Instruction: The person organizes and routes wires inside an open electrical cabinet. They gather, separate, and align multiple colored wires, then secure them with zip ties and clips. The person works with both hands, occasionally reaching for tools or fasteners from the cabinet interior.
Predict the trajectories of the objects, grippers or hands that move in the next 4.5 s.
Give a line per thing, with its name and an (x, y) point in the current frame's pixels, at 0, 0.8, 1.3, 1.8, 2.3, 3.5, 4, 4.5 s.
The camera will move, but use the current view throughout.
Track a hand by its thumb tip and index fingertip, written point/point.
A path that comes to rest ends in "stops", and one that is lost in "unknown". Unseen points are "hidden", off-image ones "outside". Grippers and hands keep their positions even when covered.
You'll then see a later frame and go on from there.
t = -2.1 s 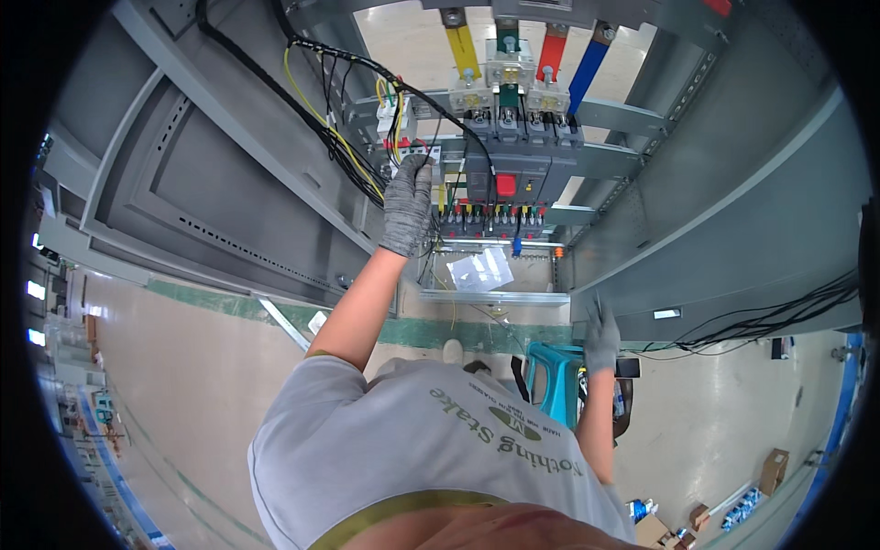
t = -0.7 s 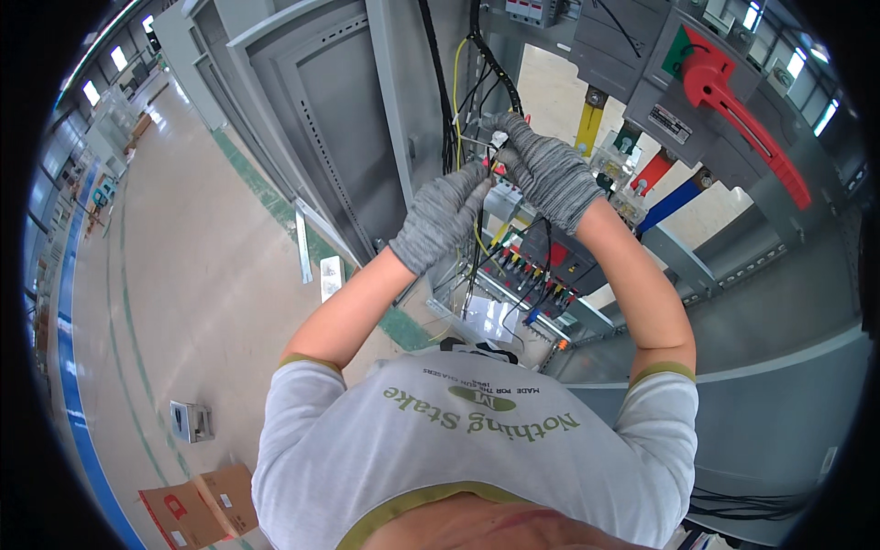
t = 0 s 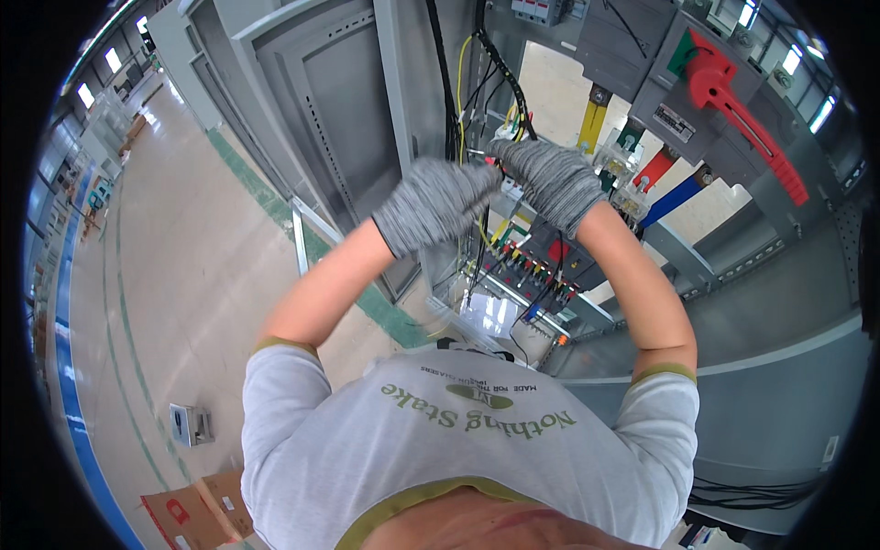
small screwdriver with white cap: (484, 154) (497, 137) (508, 143) (507, 145) (505, 144) (504, 154) (497, 153) (543, 212)
black wire: (495, 166) (498, 146) (504, 147) (504, 150) (505, 150) (497, 150) (489, 148) (471, 164)
black wire bundle: (524, 113) (526, 102) (530, 102) (526, 102) (528, 100) (516, 118) (520, 180) (516, 188)
left hand: (493, 189)/(495, 169) (492, 154)/(493, 146) (494, 161)/(492, 147) (492, 171)/(490, 155) (492, 168)/(493, 151) (482, 131)/(494, 139) (474, 132)/(484, 141) (452, 162)/(470, 160)
right hand: (514, 164)/(496, 145) (523, 157)/(507, 132) (535, 155)/(516, 135) (534, 158)/(507, 133) (526, 158)/(511, 135) (527, 167)/(524, 156) (536, 168)/(516, 134) (524, 220)/(516, 220)

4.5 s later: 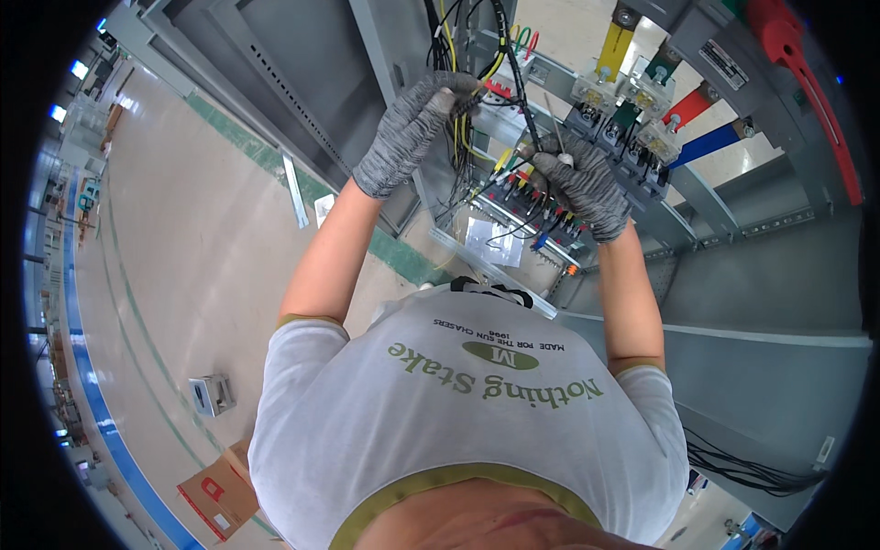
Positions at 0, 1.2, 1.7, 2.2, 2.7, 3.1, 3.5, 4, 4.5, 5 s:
small screwdriver with white cap: (562, 148) (614, 128) (586, 139) (577, 125) (483, 155) (473, 156) (466, 140) (489, 141) stops
black wire: (474, 94) (493, 124) (493, 124) (493, 124) (493, 124) hidden hidden hidden hidden hidden
black wire: hidden (583, 166) (552, 163) (522, 160) (474, 154) (468, 152) (490, 165) (502, 162) stops
black wire bundle: (527, 117) (563, 80) (556, 114) (551, 134) (527, 98) (520, 94) (522, 89) (516, 76) (525, 95) (525, 93)
left hand: (450, 91)/(472, 88) (552, 164)/(551, 157) (543, 178)/(543, 167) (491, 177)/(486, 163) (453, 162)/(446, 144) (446, 144)/(454, 147) (490, 199)/(490, 179) (490, 186)/(492, 166) (485, 194)/(485, 179) (483, 196)/(483, 170)
right hand: (540, 158)/(530, 157) (602, 146)/(594, 151) (572, 156)/(568, 159) (579, 153)/(562, 127) (516, 165)/(512, 150) (512, 169)/(499, 147) (509, 169)/(492, 142) (513, 162)/(502, 127) (521, 169)/(503, 142) (525, 166)/(499, 130)

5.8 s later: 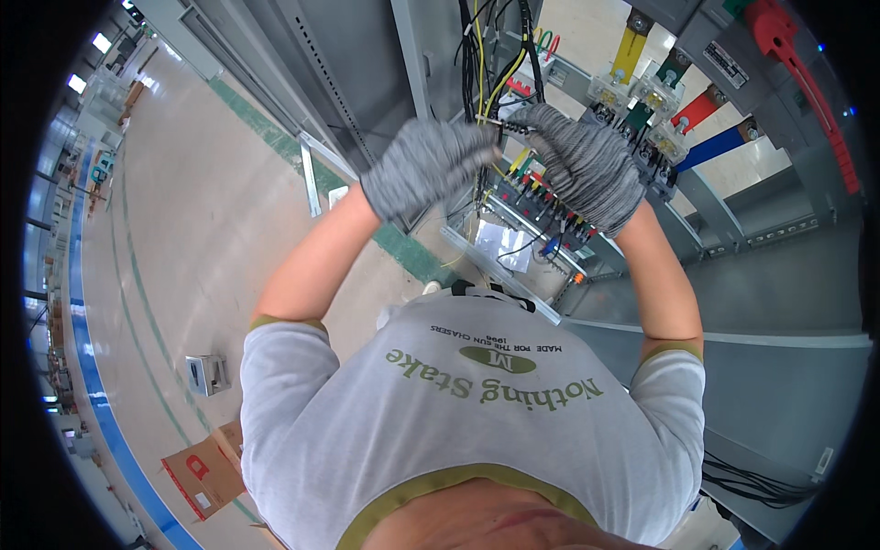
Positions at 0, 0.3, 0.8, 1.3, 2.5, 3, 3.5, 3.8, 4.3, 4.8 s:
small screwdriver with white cap: (506, 125) (488, 138) (499, 127) (500, 127) (518, 126) (526, 139) (576, 170) (564, 171) (564, 174) (558, 182)
black wire: (506, 131) (496, 127) (507, 129) (504, 128) (499, 123) (510, 137) (495, 143) (449, 121) (459, 135) (459, 135)
black wire bundle: (538, 77) (539, 91) (536, 80) (537, 78) (525, 71) (544, 95) (528, 117) (534, 133) (537, 152) (526, 158)
left hand: (489, 154)/(490, 134) (484, 123)/(481, 109) (484, 125)/(475, 120) (481, 137)/(473, 140) (484, 109)/(499, 117) (511, 145)/(507, 133) (495, 153)/(498, 138) (484, 166)/(489, 150) (518, 226)/(525, 218) (509, 224)/(508, 208)
right hand: (534, 149)/(514, 120) (535, 157)/(508, 130) (544, 152)/(516, 120) (532, 148)/(518, 124) (521, 136)/(525, 111) (557, 168)/(535, 134) (553, 176)/(550, 160) (539, 177)/(536, 174) (538, 185)/(537, 184) (526, 190)/(529, 191)

